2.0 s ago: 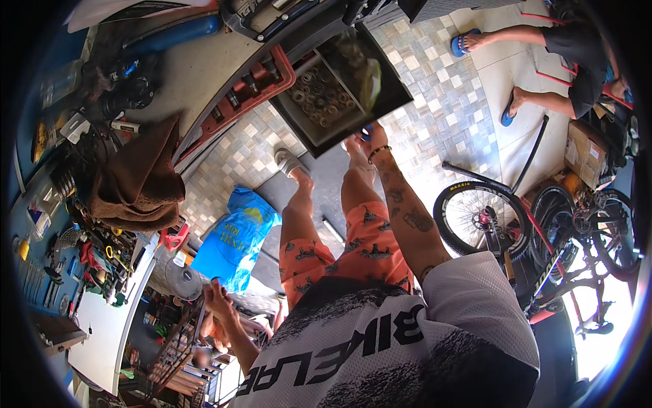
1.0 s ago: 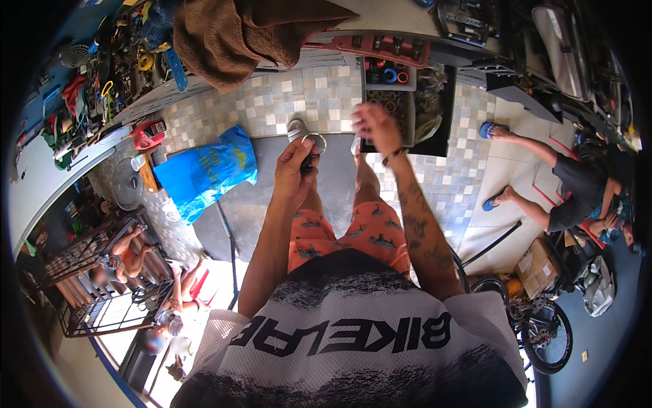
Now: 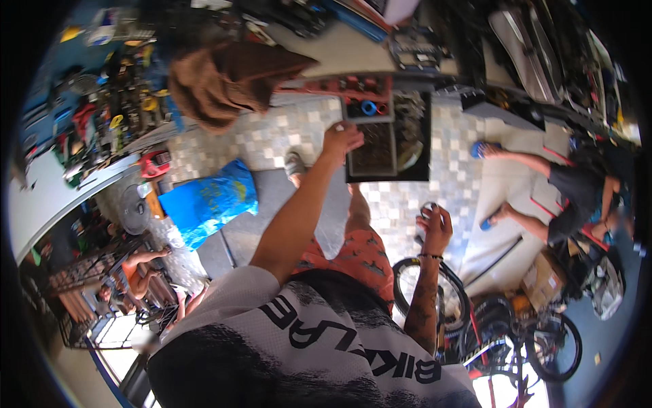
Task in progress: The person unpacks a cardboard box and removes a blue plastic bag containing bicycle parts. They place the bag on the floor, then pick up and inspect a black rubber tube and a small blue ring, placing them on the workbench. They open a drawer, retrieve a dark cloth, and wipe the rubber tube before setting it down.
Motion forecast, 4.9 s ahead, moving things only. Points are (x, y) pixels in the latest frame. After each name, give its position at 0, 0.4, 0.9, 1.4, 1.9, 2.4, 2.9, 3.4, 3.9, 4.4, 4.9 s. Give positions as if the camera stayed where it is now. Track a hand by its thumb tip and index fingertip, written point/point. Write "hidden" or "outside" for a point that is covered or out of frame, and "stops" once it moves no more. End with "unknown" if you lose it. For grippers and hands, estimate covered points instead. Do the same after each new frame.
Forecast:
silver metal ring: (429, 210) (407, 169) (417, 175) (385, 169) (153, 170) (115, 213) (125, 191) (108, 200) (94, 208) (105, 216) (120, 227)
dark blue cloth: hidden (152, 74) (159, 56) (67, 111) (97, 232) (130, 219) (117, 223) (95, 235) (102, 242) (110, 250) (127, 245)
left hand: (351, 121)/(352, 125) (221, 88)/(212, 94) (180, 62)/(174, 66) unknown
right hand: (436, 207)/(433, 205) (418, 167)/(413, 163) (425, 168)/(421, 164) (392, 165)/(391, 159) (149, 167)/(153, 156) (108, 209)/(113, 203) (113, 189)/(118, 163) (120, 201)/(116, 187) (103, 251)/(96, 247) (149, 193)/(143, 173) (166, 224)/(167, 212)

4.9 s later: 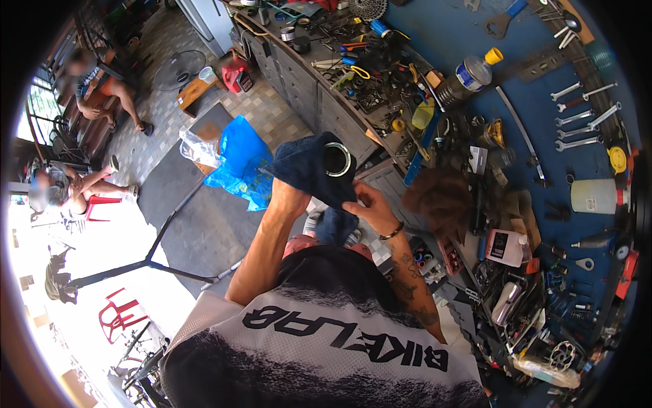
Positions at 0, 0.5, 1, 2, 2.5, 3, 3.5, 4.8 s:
silver metal ring: (336, 159) (332, 155) (343, 161) (379, 171) (383, 175) (381, 173) (386, 170) hidden
dark blue cloth: (316, 173) (323, 170) (349, 171) (363, 188) (370, 185) stops
left hand: (324, 160)/(324, 145) (310, 155)/(312, 139) (326, 159)/(330, 143) (362, 181)/(366, 166) (367, 179)/(371, 176) (361, 176)/(369, 175) (370, 169)/(377, 166) (368, 173)/(366, 181)
right hand: (343, 207)/(350, 201) (363, 212)/(367, 198) (420, 182)/(401, 176) (376, 182)/(390, 191) (379, 183)/(389, 188) (380, 178)/(389, 183) (386, 180)/(395, 184) (376, 184)/(381, 184)

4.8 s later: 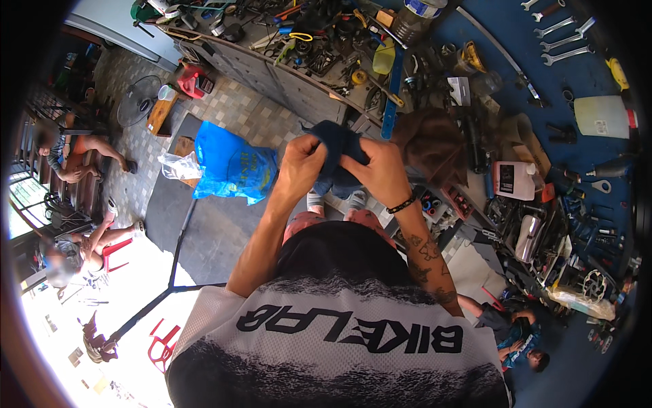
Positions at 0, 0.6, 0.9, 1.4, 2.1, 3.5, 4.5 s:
dark blue cloth: (334, 153) (334, 154) (325, 155) (366, 185) (369, 205) (454, 129) (454, 129)
left hand: (330, 143)/(332, 152) (324, 142)/(330, 145) (308, 146)/(319, 144) (352, 199)/(354, 203) (373, 190)/(375, 194) (434, 260)/(429, 254) (475, 266)/(468, 258)
right hand: (342, 153)/(350, 150) (342, 151)/(346, 153) (331, 156)/(334, 164) (369, 204)/(368, 202) (401, 208)/(386, 201) (481, 258)/(473, 257) (455, 274)/(455, 270)

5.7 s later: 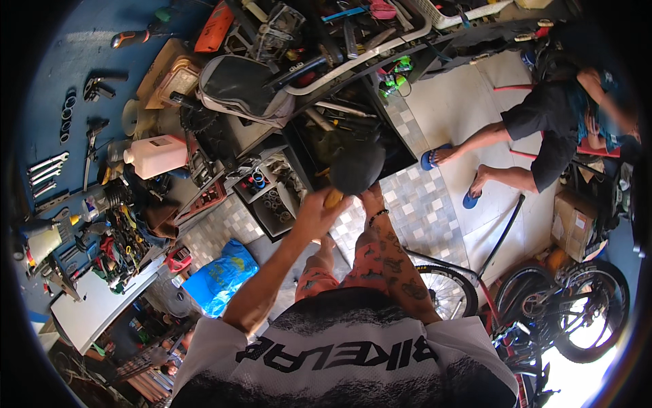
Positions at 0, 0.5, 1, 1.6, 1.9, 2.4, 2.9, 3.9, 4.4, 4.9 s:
black drawer with yellow pliers: (351, 131) (340, 128) (327, 111) (327, 111) (327, 111) (327, 111) (323, 104) (344, 142) (347, 142) (341, 142)
black drawer with flat wrench: hidden hidden (334, 124) (354, 151) (354, 150) (354, 154) (353, 135) hidden hidden hidden
rubber mallet with wooden handle: (348, 178) (290, 224) (288, 251) (339, 193) (357, 168) (344, 156) hidden hidden hidden hidden
left hand: (347, 203)/(339, 197) (305, 238)/(307, 239) (301, 261)/(301, 264) (333, 201)/(332, 188) (356, 175)/(363, 164) (337, 156)/(350, 149) (313, 113)/(322, 116) (363, 181)/(362, 182) stops
right hand: (354, 184)/(361, 172) (344, 166)/(354, 149) (341, 115)/(340, 115) (367, 181)/(367, 174) (379, 184)/(373, 181) (387, 184)/(374, 183) (374, 149)/(363, 153) (337, 126)/(347, 122) (330, 140)/(345, 128) (346, 125)/(348, 103)

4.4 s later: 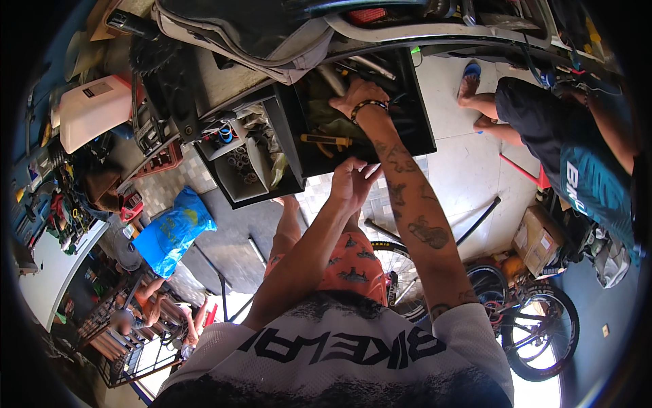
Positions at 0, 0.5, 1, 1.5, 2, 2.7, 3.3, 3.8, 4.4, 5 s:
black drawer with yellow pliers: (362, 114) (354, 113) (352, 115) (352, 113) (354, 97) (347, 76) (347, 76) (347, 76) (344, 72) (347, 79)
black drawer with flat wrench: hidden hidden hidden hidden hidden (350, 96) (355, 123) (353, 125) (365, 130) (367, 129)
pair of metal tubes: (351, 76) (353, 69) (352, 86) (380, 123) (448, 242) (415, 246) (384, 136) (374, 106) stops
left hand: (363, 162)/(359, 164) (364, 160)/(361, 162) (362, 158)/(363, 154) (363, 161)/(362, 160) (347, 134)/(349, 131) (342, 118)/(341, 109) (352, 169)/(355, 164) (359, 163)/(358, 150) (336, 92)/(341, 83) (333, 84)/(337, 78)
right hand: (330, 102)/(351, 90) (354, 86)/(363, 61) (350, 114)/(365, 85) (404, 174)/(409, 149) (429, 285)/(440, 280) (397, 286)/(406, 274) (380, 170)/(388, 150) (378, 139)/(403, 131) (357, 161)/(375, 151) (358, 162)/(371, 151)

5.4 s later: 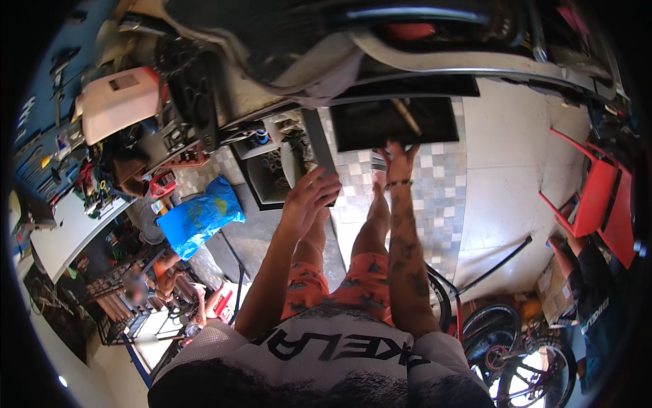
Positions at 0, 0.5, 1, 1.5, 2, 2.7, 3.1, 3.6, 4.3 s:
dark blue cloth: hidden (115, 164) (115, 164) (129, 126) (130, 129) (137, 98) stops
brown towel: (126, 171) (126, 171) (126, 171) (126, 171) (126, 171) (126, 171) (125, 171) (91, 186) (139, 237)
dark needle-nose pliers: hidden hidden hidden hidden (121, 169) (110, 190) (102, 183) (108, 205) hidden
left hand: (316, 183)/(324, 168) (269, 253)/(274, 247) (249, 261)/(258, 261) (199, 243)/(205, 242) (127, 171)/(128, 171) (110, 195)/(116, 197) (117, 186)/(119, 181) (71, 189)/(75, 179) (135, 254)/(120, 246)
right hand: (390, 142)/(415, 135) (377, 151)/(379, 142) (180, 223)/(180, 213) (136, 142)/(127, 133) (124, 164)/(121, 146) (96, 160)/(94, 153) (104, 191)/(112, 191) (111, 214)/(120, 216) (106, 254)/(114, 253)

